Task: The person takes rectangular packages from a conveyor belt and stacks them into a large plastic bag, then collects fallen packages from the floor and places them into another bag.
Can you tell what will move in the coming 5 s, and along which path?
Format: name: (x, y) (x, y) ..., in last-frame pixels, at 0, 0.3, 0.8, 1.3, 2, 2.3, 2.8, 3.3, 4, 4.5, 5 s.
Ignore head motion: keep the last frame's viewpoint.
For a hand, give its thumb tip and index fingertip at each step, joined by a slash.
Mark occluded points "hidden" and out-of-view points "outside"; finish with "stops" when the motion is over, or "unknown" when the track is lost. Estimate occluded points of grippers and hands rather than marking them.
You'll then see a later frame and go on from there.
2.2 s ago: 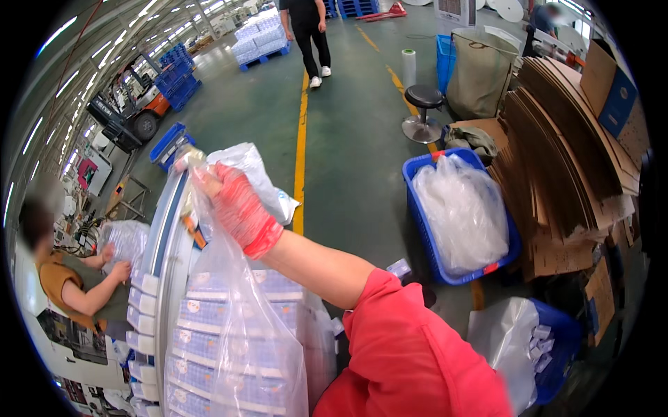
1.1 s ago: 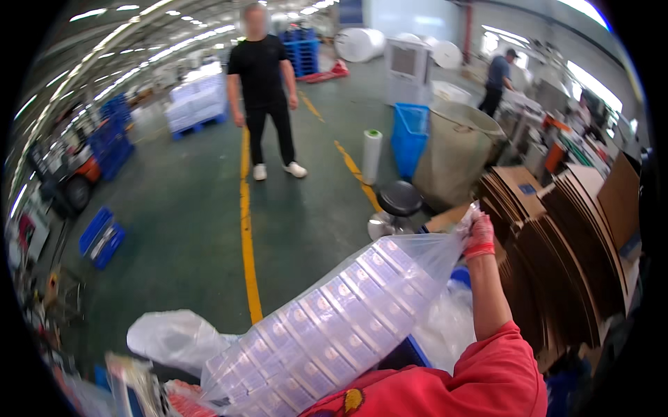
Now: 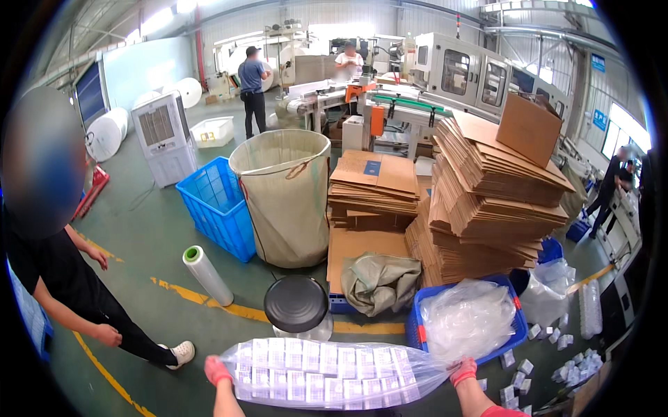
clear plastic bag full of tissue packs: (329, 373) (322, 375) (362, 375) (387, 372) stops
large clear plastic bag: (551, 281) (551, 281) (551, 281) (551, 281) (551, 281) (551, 281) (551, 281) (551, 281) (569, 270) (611, 252) (619, 280)
left hand: (217, 361)/(219, 360) (201, 348)/(200, 343) (415, 405)/(418, 402) (459, 388)/(458, 380) (565, 306)/(560, 301) (554, 320)/(552, 321) (528, 336)/(520, 343) (557, 304)/(551, 297) (575, 280)/(572, 283) (619, 261)/(620, 263) (617, 294)/(619, 291)
right hand: (466, 358)/(461, 359) (461, 359)/(459, 360) outside outside outside (570, 390)/(566, 393) (599, 354)/(597, 358) (581, 350)/(578, 354) (573, 341)/(572, 344) (615, 271)/(614, 272) (625, 287)/(622, 287)

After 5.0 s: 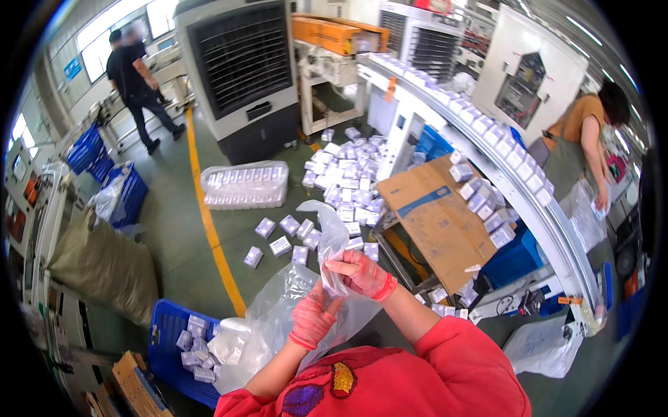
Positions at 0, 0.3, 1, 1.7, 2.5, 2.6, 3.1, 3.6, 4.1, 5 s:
large clear plastic bag: (308, 297) (388, 284) (421, 289) (378, 316) (349, 232) (342, 217) (339, 209) (359, 218) (427, 236) (453, 290)
left hand: (341, 300)/(325, 273) (384, 283)/(376, 262) (410, 281)/(411, 288) (370, 313)/(368, 318) (246, 217)/(241, 223) (231, 206)/(223, 206) (315, 152)/(313, 162) (297, 178)/(298, 161) (330, 154)/(336, 158) (352, 259)/(342, 265)
right hand: (331, 263)/(323, 269) (399, 267)/(391, 268) (418, 293)/(419, 302) (382, 328)/(387, 324) (437, 204)/(440, 208) (414, 165)/(416, 173) (363, 216)/(372, 211) (449, 259)/(449, 257) (525, 273)/(511, 271) (534, 263)/(525, 262)

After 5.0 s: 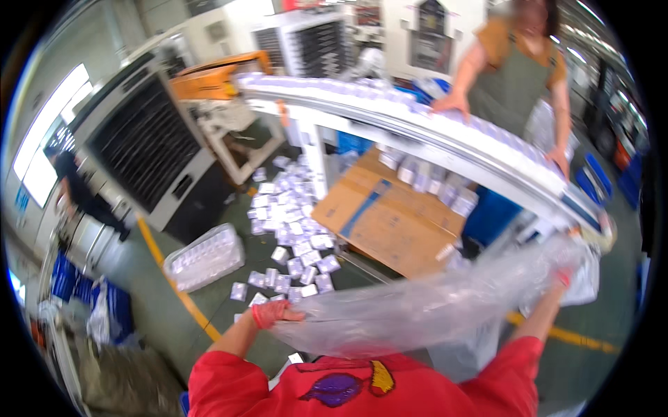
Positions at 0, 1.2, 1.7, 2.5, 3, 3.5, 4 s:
large clear plastic bag: (417, 311) (388, 326) (321, 323) (367, 268) (343, 299) (331, 252) (371, 283)
left hand: (300, 315)/(298, 320) (257, 305)/(268, 310) (254, 303)/(247, 306) (251, 274)/(252, 268) (267, 309)/(255, 301) (218, 220)/(225, 210) (232, 259)/(242, 264)
right hand: (506, 249)/(496, 247) (528, 309)/(529, 303) (430, 271)/(430, 262) (444, 248)/(443, 246) (477, 258)/(476, 259) (486, 193)/(486, 195) (509, 278)/(514, 276)

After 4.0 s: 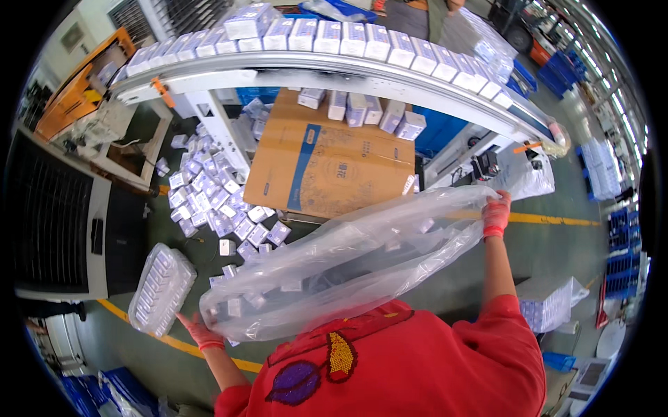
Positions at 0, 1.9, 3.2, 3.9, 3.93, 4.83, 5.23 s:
large clear plastic bag: (350, 266) (363, 130) (353, 148) (356, 137) (353, 139) (320, 159) (301, 145)
left hand: (191, 313)/(201, 307) (205, 111)/(200, 101) (198, 150)/(201, 150) (198, 140)/(199, 125) (196, 142)/(194, 130) (241, 153)/(235, 139) (276, 173)/(273, 162)
right hand: (481, 201)/(484, 196) (466, 141)/(463, 146) (482, 164)/(487, 156) (497, 146)/(490, 143) (498, 146)/(490, 142) (411, 177)/(408, 166) (345, 131)/(342, 123)

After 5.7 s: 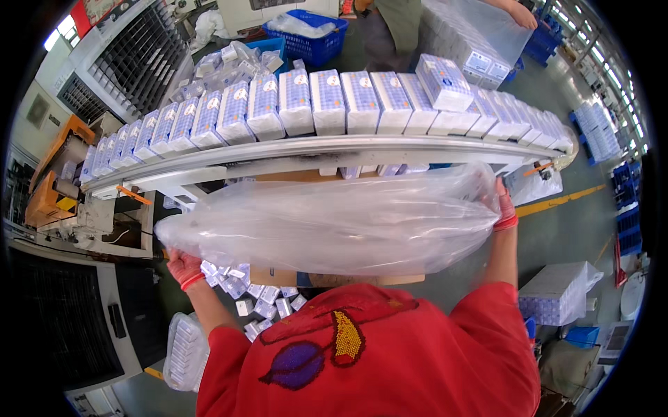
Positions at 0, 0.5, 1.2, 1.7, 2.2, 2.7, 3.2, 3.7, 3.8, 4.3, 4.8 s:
large clear plastic bag: (334, 224) (361, 240) (387, 237) (356, 251) (352, 267) (341, 228) (343, 261) (328, 268) (330, 268) (340, 240) (342, 241)
row of six purple tissue packs: hidden hidden hidden hidden hidden hidden hidden hidden hidden (357, 117) (315, 107)
left hand: (174, 244)/(174, 234) (219, 273)/(214, 243) (265, 264)/(277, 257) (214, 267)/(210, 252) (271, 274)/(261, 271) (181, 238)/(187, 226) (299, 265)/(300, 250) (311, 320)/(308, 320) (327, 283)/(328, 281) (296, 246)/(299, 233) (260, 124)/(253, 101)
right hand: (495, 190)/(483, 183) (500, 180)/(508, 181) (507, 198)/(494, 186) (471, 228)/(465, 219) (418, 266)/(411, 258) (512, 200)/(503, 191) (378, 248)/(371, 236) (326, 202)/(324, 192) (319, 227)/(314, 215) (369, 227)/(364, 210) (363, 94)/(381, 77)

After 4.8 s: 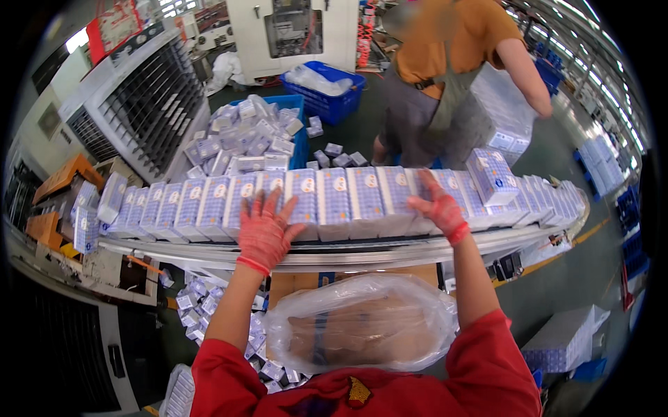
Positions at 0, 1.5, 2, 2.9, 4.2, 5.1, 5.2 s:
row of six purple tissue packs: (350, 200) (390, 335) (390, 328) (390, 328) (390, 328) (402, 328) (405, 332)
row of three purple tissue packs: hidden hidden (314, 208) (359, 210) (333, 336) (325, 333) (323, 334)
left hand: (295, 225)/(288, 198) (362, 347)/(337, 326) (297, 295)/(288, 279) (346, 205)/(306, 163) (295, 336)/(294, 329) (303, 335)/(286, 322) (303, 332)/(286, 321)
right hand: (408, 202)/(422, 175) (424, 333)/(445, 315) (407, 279)/(413, 255) (382, 205)/(407, 158) (293, 349)/(290, 331) (452, 319)/(472, 314) (455, 328)/(471, 326)

